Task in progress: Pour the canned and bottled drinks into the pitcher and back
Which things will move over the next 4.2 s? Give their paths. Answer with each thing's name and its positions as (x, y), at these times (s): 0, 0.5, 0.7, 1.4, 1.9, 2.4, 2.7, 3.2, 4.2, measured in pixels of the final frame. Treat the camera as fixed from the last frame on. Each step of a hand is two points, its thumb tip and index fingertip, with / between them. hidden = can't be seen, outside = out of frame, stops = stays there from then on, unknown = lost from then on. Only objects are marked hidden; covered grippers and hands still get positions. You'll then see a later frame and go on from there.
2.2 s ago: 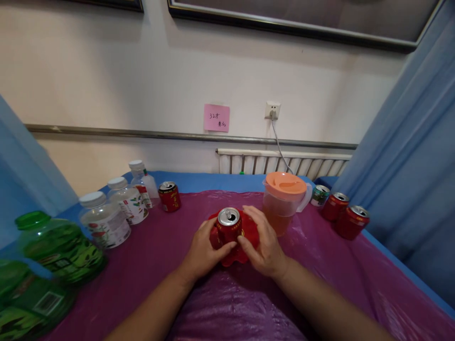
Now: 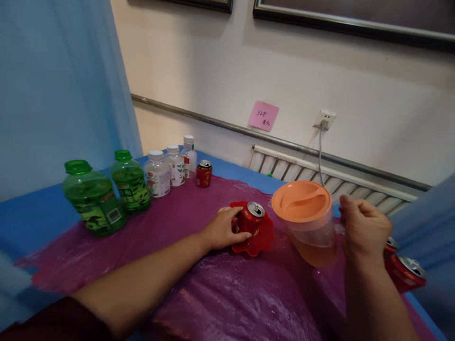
clear pitcher with orange lid: (308, 224) (307, 229) stops
left hand: (250, 237)/(249, 212) (252, 241)/(250, 216) (251, 242)/(249, 217) (251, 244)/(250, 218) stops
right hand: (341, 194)/(341, 207) (330, 198)/(336, 211) (328, 198)/(334, 212) stops

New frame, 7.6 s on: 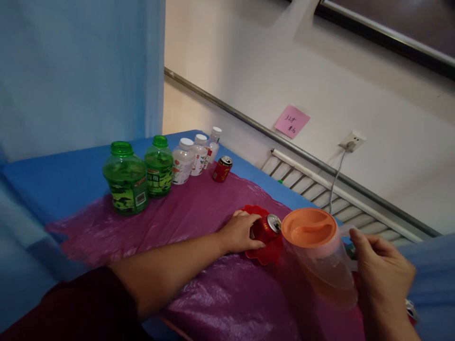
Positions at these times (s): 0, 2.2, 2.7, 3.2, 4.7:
left hand: (265, 249)/(263, 223) (266, 252)/(264, 225) (266, 252)/(265, 224) (264, 252)/(263, 223) (258, 242)/(261, 216)
right hand: (351, 230)/(353, 241) (356, 235)/(361, 245) (357, 236)/(362, 247) (355, 235)/(356, 247) (351, 226)/(351, 241)

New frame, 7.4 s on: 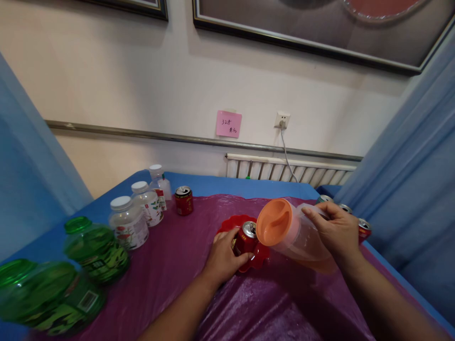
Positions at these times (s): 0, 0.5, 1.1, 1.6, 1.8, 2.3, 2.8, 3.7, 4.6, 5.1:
clear pitcher with orange lid: (295, 234) (296, 235) (295, 236) (295, 236) (296, 236) (295, 236) (296, 237) (310, 238) (323, 238) (323, 238)
right hand: (303, 207)/(311, 216) (303, 207)/(311, 216) (303, 208)/(311, 217) (303, 209)/(310, 216) (303, 209)/(310, 217) (303, 208)/(310, 217) (303, 209)/(311, 219) (349, 227)/(340, 236) unknown

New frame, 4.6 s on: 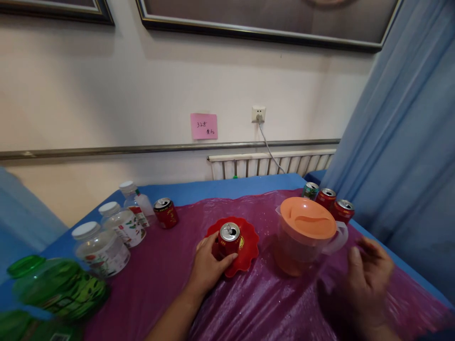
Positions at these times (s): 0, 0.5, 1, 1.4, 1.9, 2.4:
red drink can with silver top: (229, 241) (232, 243) (238, 252) (288, 277) (371, 241) (357, 223)
left hand: (234, 254)/(225, 232) (236, 257)/(225, 231) (238, 266)/(233, 235) (245, 276)/(239, 235) (230, 245)/(226, 228) (230, 247)/(227, 230)

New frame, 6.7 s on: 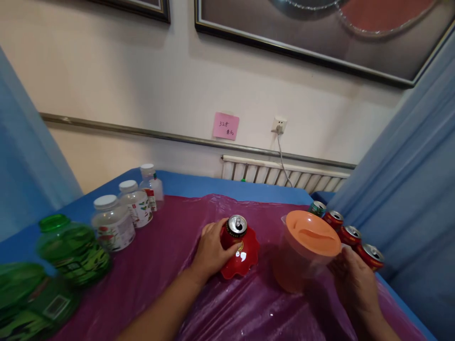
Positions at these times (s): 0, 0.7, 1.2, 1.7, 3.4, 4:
left hand: (238, 243)/(231, 223) (238, 247)/(232, 226) (239, 251)/(233, 228) stops

